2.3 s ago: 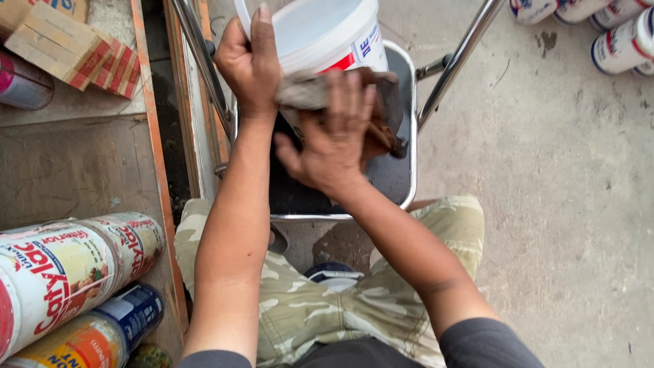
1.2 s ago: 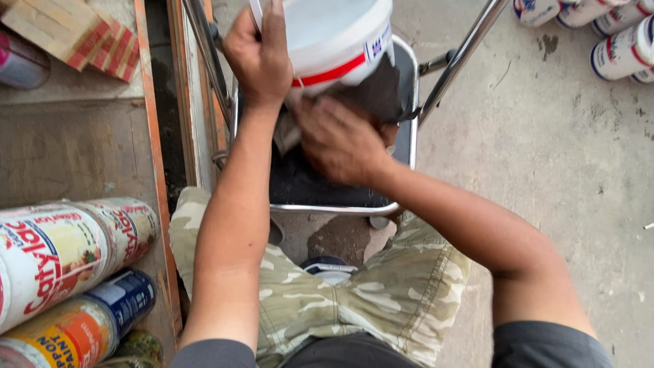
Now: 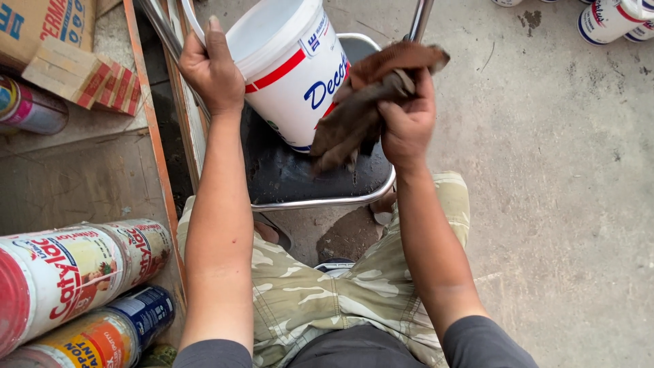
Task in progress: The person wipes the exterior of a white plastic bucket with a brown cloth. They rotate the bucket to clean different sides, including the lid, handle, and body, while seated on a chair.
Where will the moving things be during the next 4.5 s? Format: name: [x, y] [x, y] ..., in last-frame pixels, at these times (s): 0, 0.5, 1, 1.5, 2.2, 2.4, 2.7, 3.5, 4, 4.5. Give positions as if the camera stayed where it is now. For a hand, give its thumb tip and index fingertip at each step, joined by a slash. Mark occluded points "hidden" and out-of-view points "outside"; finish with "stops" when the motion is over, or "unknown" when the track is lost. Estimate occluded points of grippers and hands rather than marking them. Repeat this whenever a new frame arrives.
white plastic Decoplus bucket: [294, 72] [302, 73] [273, 72] [269, 66] [271, 72] [269, 61] [279, 77] [269, 69] stops
brown cloth: [366, 100] [347, 111] [319, 106] [316, 83] [314, 140] [313, 92] [321, 124] [315, 104] [317, 94] [304, 123]
left hand: [211, 24]/[221, 55] [281, 28]/[254, 44] [244, 22]/[224, 47] [255, 34]/[232, 58] [231, 33]/[216, 61] [240, 29]/[221, 54] [243, 41]/[226, 63] [255, 45]/[229, 63] [247, 34]/[218, 48] [266, 43]/[231, 59]
right hand: [379, 100]/[411, 58] [317, 122]/[335, 89] [297, 77]/[315, 45] [282, 98]/[297, 52] [333, 71]/[339, 57] [270, 103]/[280, 71] [300, 147]/[293, 130] [298, 153]/[302, 134] [311, 88]/[327, 69] [300, 80]/[325, 81]

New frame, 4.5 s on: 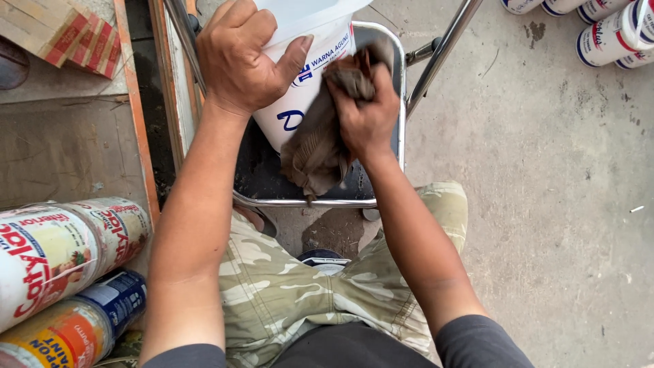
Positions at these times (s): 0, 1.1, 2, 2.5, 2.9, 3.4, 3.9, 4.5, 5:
white plastic Decoplus bucket: [307, 72] [296, 74] [299, 66] [296, 50] [321, 90] [302, 84] [306, 66] [295, 80] [321, 86]
brown cloth: [329, 128] [326, 120] [317, 121] [313, 110] [337, 179] [339, 106] [318, 127] [329, 108] [339, 149]
left hand: [308, 38]/[259, 48] [297, 24]/[253, 41] [300, 42]/[263, 54] [283, 29]/[250, 46] [303, 43]/[265, 56] [292, 32]/[260, 42] [284, 27]/[255, 44] [291, 39]/[270, 52] [287, 23]/[267, 51]
right hand: [332, 80]/[358, 84] [326, 75]/[349, 78] [335, 51]/[354, 59] [344, 39]/[355, 46] [360, 164]/[365, 160] [344, 68]/[354, 58] [324, 94]/[330, 82] [336, 75]/[345, 55] [315, 157]/[327, 152]

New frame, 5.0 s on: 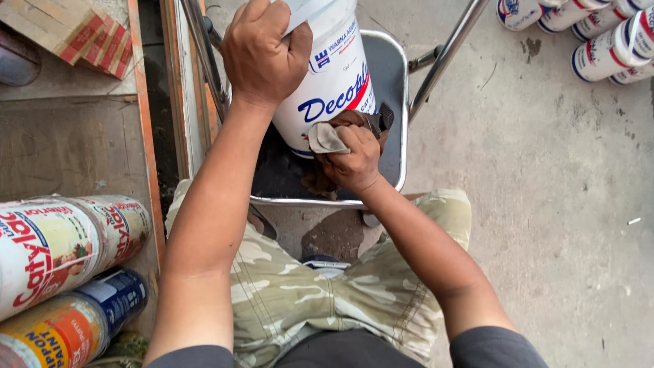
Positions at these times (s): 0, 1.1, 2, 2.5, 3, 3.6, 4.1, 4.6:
white plastic Decoplus bucket: [327, 74] [321, 66] [323, 74] [327, 72] [319, 74] [315, 66] [314, 49] [305, 41]
brown cloth: [342, 138] [372, 110] [380, 150] [399, 150] [366, 131] [355, 100] [327, 123] [322, 101]
left hand: [296, 9]/[275, 38] [297, 10]/[274, 27] [302, 13]/[281, 30] [308, 14]/[284, 30] [306, 17]/[284, 31] [310, 15]/[284, 26] [296, 8]/[274, 23] [305, 9]/[282, 22]
right hand: [319, 146]/[331, 142] [402, 95]/[425, 65] [415, 82]/[403, 111] [423, 99]/[427, 116] [378, 117]/[396, 75] [351, 42]/[373, 21] [334, 74]/[350, 73] [336, 43]/[353, 55]

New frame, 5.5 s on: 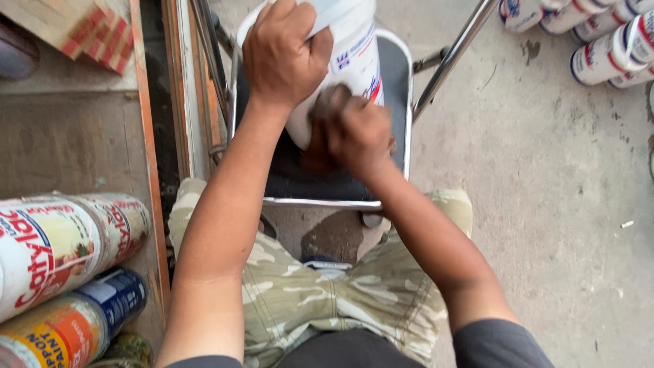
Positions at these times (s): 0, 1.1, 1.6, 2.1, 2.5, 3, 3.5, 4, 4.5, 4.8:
white plastic Decoplus bucket: [337, 63] [325, 71] [311, 79] [315, 93] [312, 86] [319, 82] [324, 113] [334, 164] [330, 142] [330, 143]
brown cloth: [329, 128] [354, 138] [396, 120] [351, 120] [345, 104] [347, 144] [378, 172] [354, 192] [339, 199] [291, 191]
left hand: [324, 27]/[300, 40] [288, 5]/[273, 23] [262, 41]/[245, 63] [314, 58]/[286, 66] [314, 54]/[282, 61] [315, 57]/[278, 68] [309, 82]/[278, 98] [312, 174]/[274, 161] [333, 203]/[321, 200] [316, 195]/[301, 194]
right hand: [331, 109]/[339, 99] [319, 139]/[321, 127] [405, 117]/[421, 92] [369, 102]/[363, 87] [310, 116]/[306, 105] [307, 190]/[289, 176] [400, 171]/[404, 159] [346, 201]/[348, 190] [349, 184]/[358, 185] [351, 184]/[357, 191]

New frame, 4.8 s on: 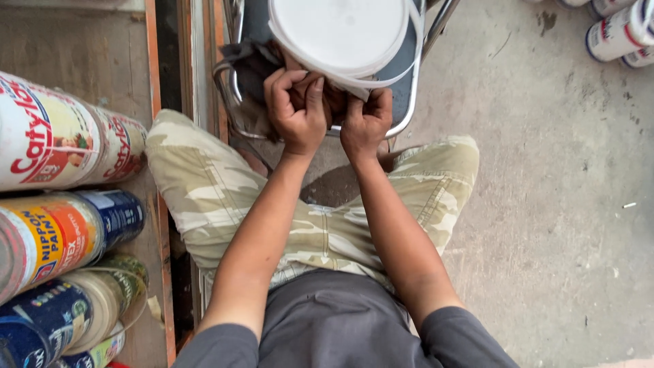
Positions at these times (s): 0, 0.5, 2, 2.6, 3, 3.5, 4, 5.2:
brown cloth: [296, 87] [311, 93] [342, 94] [326, 110] [330, 111] [352, 95] [357, 101] [334, 102]
left hand: [321, 84]/[306, 81] [324, 95]/[305, 91] [337, 91]/[326, 100] [317, 86]/[305, 87] [319, 88]/[310, 89] [340, 86]/[330, 94] [348, 89]/[338, 94] [324, 76]/[308, 83]
right hand: [358, 92]/[363, 100] [359, 90]/[366, 90] [362, 96]/[369, 104] [346, 98]/[352, 96] [354, 99]/[357, 99] [368, 85]/[377, 93] [366, 84]/[376, 97] [356, 88]/[364, 94]

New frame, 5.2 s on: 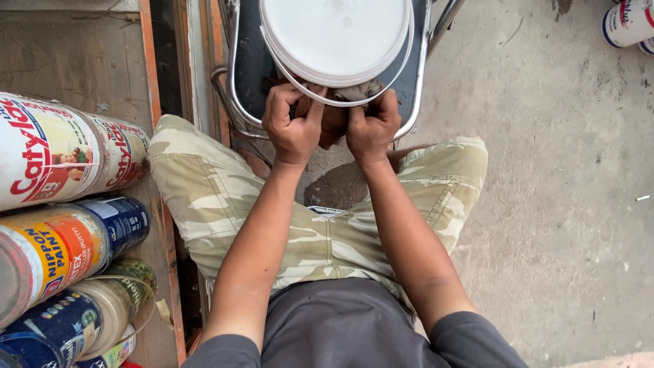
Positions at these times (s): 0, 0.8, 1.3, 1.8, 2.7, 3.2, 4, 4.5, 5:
white plastic Decoplus bucket: [335, 41] [340, 38] [330, 26] outside outside outside outside outside outside
brown cloth: [335, 110] [333, 112] [349, 104] [335, 20] outside [359, 75] [383, 58] outside [344, 26]
left hand: [323, 85]/[307, 92] [324, 94]/[309, 97] [331, 83]/[309, 89] outside outside outside outside outside outside
right hand: [358, 93]/[367, 100] [369, 93]/[368, 100] [387, 72]/[390, 80] outside outside [360, 59]/[369, 68] [354, 59]/[370, 37] outside [320, 38]/[321, 29]

